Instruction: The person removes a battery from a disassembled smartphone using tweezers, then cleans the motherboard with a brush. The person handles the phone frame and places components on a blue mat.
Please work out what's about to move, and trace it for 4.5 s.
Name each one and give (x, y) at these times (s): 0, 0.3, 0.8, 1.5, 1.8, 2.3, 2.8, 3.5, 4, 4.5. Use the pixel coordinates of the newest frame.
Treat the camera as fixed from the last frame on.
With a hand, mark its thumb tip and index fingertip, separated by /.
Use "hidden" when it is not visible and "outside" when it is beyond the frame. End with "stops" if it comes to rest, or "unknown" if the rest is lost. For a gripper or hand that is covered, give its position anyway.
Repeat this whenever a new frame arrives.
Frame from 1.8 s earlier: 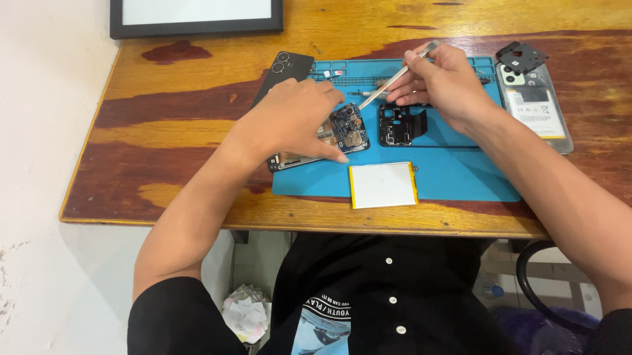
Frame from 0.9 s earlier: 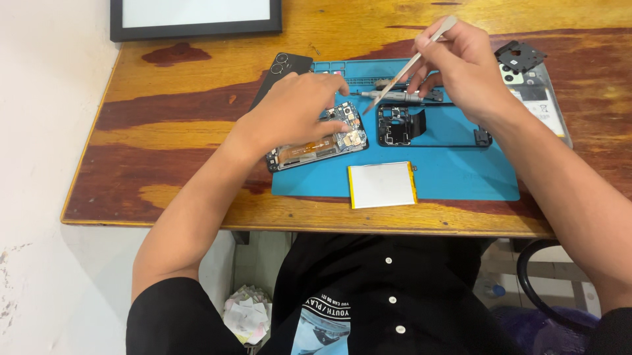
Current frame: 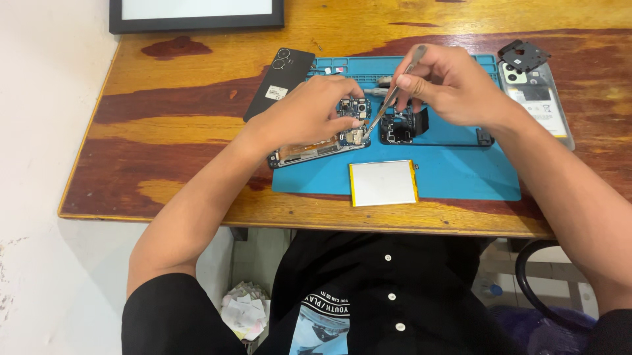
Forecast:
metal tweezers: (395, 90) (390, 91) (395, 86) (390, 98) (390, 101) (386, 92) (384, 92) (493, 63) (423, 93) (380, 125)
phone motherboard: (353, 120) (352, 120) (351, 119) (348, 119) (347, 120) (344, 120) (344, 120) (343, 64) (333, 82) (341, 93)
left hand: (359, 126)/(359, 100) (357, 126)/(356, 98) (357, 124)/(353, 98) (352, 125)/(345, 99) (349, 125)/(337, 98) (348, 123)/(335, 97) (348, 124)/(334, 96) (340, 49)/(351, 43) (340, 47)/(355, 72) (330, 33)/(367, 84)
right hand: (399, 81)/(397, 84) (392, 73)/(389, 79) (402, 74)/(396, 79) (396, 90)/(389, 92) (393, 94)/(387, 95) (393, 77)/(385, 84) (391, 73)/(383, 82) outside/(474, 9) (401, 108)/(405, 98) (381, 136)/(385, 121)

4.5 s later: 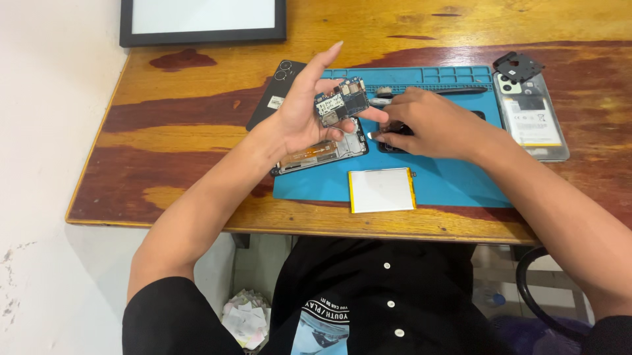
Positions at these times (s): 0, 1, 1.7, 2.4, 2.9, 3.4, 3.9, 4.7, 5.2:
metal tweezers: (379, 133) (398, 117) stops
phone motherboard: (342, 103) (343, 67) (347, 64) (346, 55) (362, 66) (360, 69) (355, 77) (350, 68) (344, 66)
black cleaning brush: (436, 92) (428, 48) (405, 65) (407, 70) (417, 70) (414, 76) (406, 87) (408, 81) (433, 62)
left hand: (331, 46)/(366, 94) (345, 73)/(350, 68) (349, 70)/(356, 54) (348, 65)/(354, 41) (360, 77)/(364, 40) (354, 68)/(365, 58) (349, 61)/(365, 68) (338, 54)/(357, 66) (333, 55)/(351, 59)
right hand: (381, 144)/(385, 130) (441, 53)/(443, 52) (414, 71)/(420, 73) (414, 74)/(417, 77) (430, 74)/(426, 80) (425, 82)/(425, 83) (417, 92)/(419, 88) (411, 86)/(414, 81) (424, 66)/(434, 60)

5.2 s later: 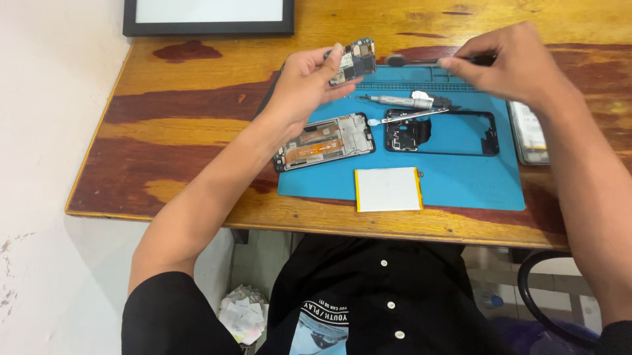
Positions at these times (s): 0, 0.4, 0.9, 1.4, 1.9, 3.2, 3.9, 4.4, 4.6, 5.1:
phone motherboard: (351, 62) (362, 74) (357, 76) (369, 87) (359, 75) (367, 77) (355, 71) (357, 73) stops
black cleaning brush: (441, 61) (400, 88) (433, 70) (395, 98) (426, 69) (412, 95) (399, 90) (398, 93) stops
left hand: (340, 50)/(358, 56) (354, 60)/(370, 70) (349, 61)/(363, 63) (358, 67)/(374, 76) (350, 56)/(365, 59) (370, 90)/(372, 66) (371, 84)/(360, 67) (369, 82)/(363, 63) stops
right hand: (432, 65)/(442, 59) (402, 93)/(408, 87) (422, 68)/(449, 62) (398, 80)/(417, 99) (427, 40)/(448, 70) (392, 95)/(421, 109) (390, 101)/(419, 113) (388, 106)/(417, 113) (387, 109)/(416, 114) (388, 112)/(417, 114)

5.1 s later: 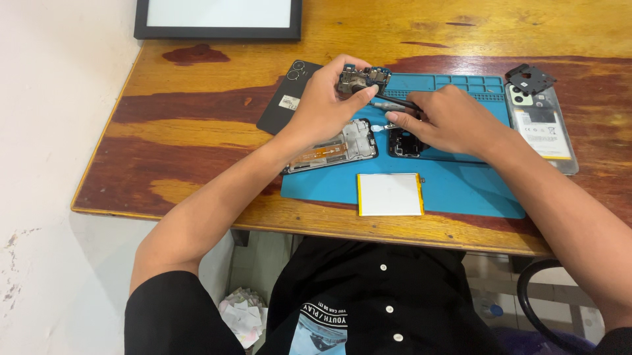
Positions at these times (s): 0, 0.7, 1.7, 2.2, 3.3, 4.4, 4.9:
phone motherboard: (363, 82) (370, 81) (373, 82) (377, 81) (376, 78) (365, 84) (369, 88)
left hand: (376, 91)/(370, 72) (376, 82)/(375, 73) (373, 79)/(376, 73) (374, 86)/(381, 72) (373, 84)/(382, 66) (374, 78)/(371, 82) (376, 80)/(374, 82)
right hand: (391, 119)/(419, 121) (389, 121)/(406, 118) (401, 99)/(423, 112) (398, 103)/(421, 115) (400, 97)/(421, 115) stops

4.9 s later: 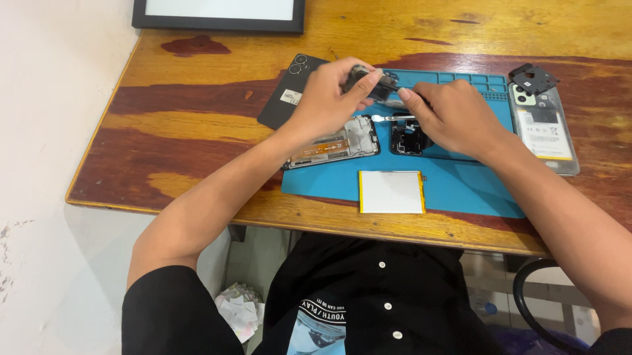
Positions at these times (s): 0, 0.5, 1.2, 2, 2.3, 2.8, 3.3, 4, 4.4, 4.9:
phone motherboard: (371, 84) (364, 75) (356, 71) (353, 75) (345, 72) (355, 72) (354, 67) (352, 60) (345, 51) (339, 57)
left hand: (378, 76)/(376, 78) (373, 83)/(370, 66) (373, 88)/(357, 67) (378, 84)/(354, 75) (378, 84)/(344, 78) (377, 83)/(357, 69) (373, 80)/(360, 61) (369, 70)/(359, 52) (347, 49)/(347, 41) (346, 51)/(340, 46)
right hand: (402, 93)/(420, 113) (397, 98)/(416, 116) (399, 97)/(417, 115) (399, 97)/(417, 110) (401, 93)/(417, 110) (397, 96)/(415, 114) (394, 97)/(414, 116) (396, 94)/(412, 106) (400, 87)/(417, 98) (404, 85)/(429, 106)

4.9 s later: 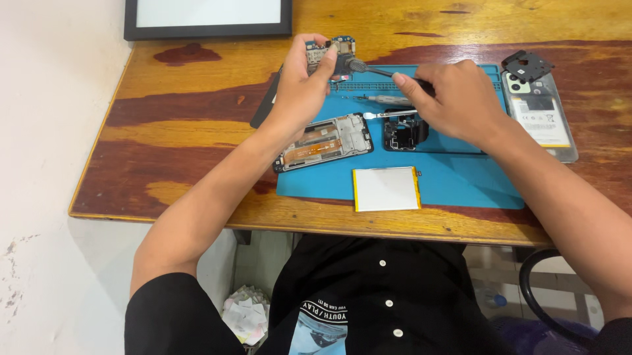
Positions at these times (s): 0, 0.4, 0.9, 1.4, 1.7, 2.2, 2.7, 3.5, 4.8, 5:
phone motherboard: (331, 56) (346, 69) (336, 56) (345, 65) (348, 70) (345, 67) (348, 67) (356, 67) stops
black cleaning brush: (399, 77) (393, 86) (403, 67) (406, 65) (402, 71) (399, 78) (404, 71) (405, 66) (409, 64) (409, 62)
left hand: (337, 49)/(331, 45) (343, 56)/(346, 60) (336, 49)/(334, 46) (354, 73)/(346, 55) (359, 79)/(347, 53) (360, 78)/(350, 52) (361, 75)/(346, 46) (365, 79)/(365, 66) stops
right hand: (397, 80)/(424, 100) (392, 88)/(418, 108) (404, 72)/(419, 82) (406, 70)/(420, 80) (400, 77)/(417, 85) (395, 80)/(416, 100) (401, 74)/(424, 97) (404, 71)/(434, 75) (413, 60)/(427, 89) (413, 62)/(434, 89)

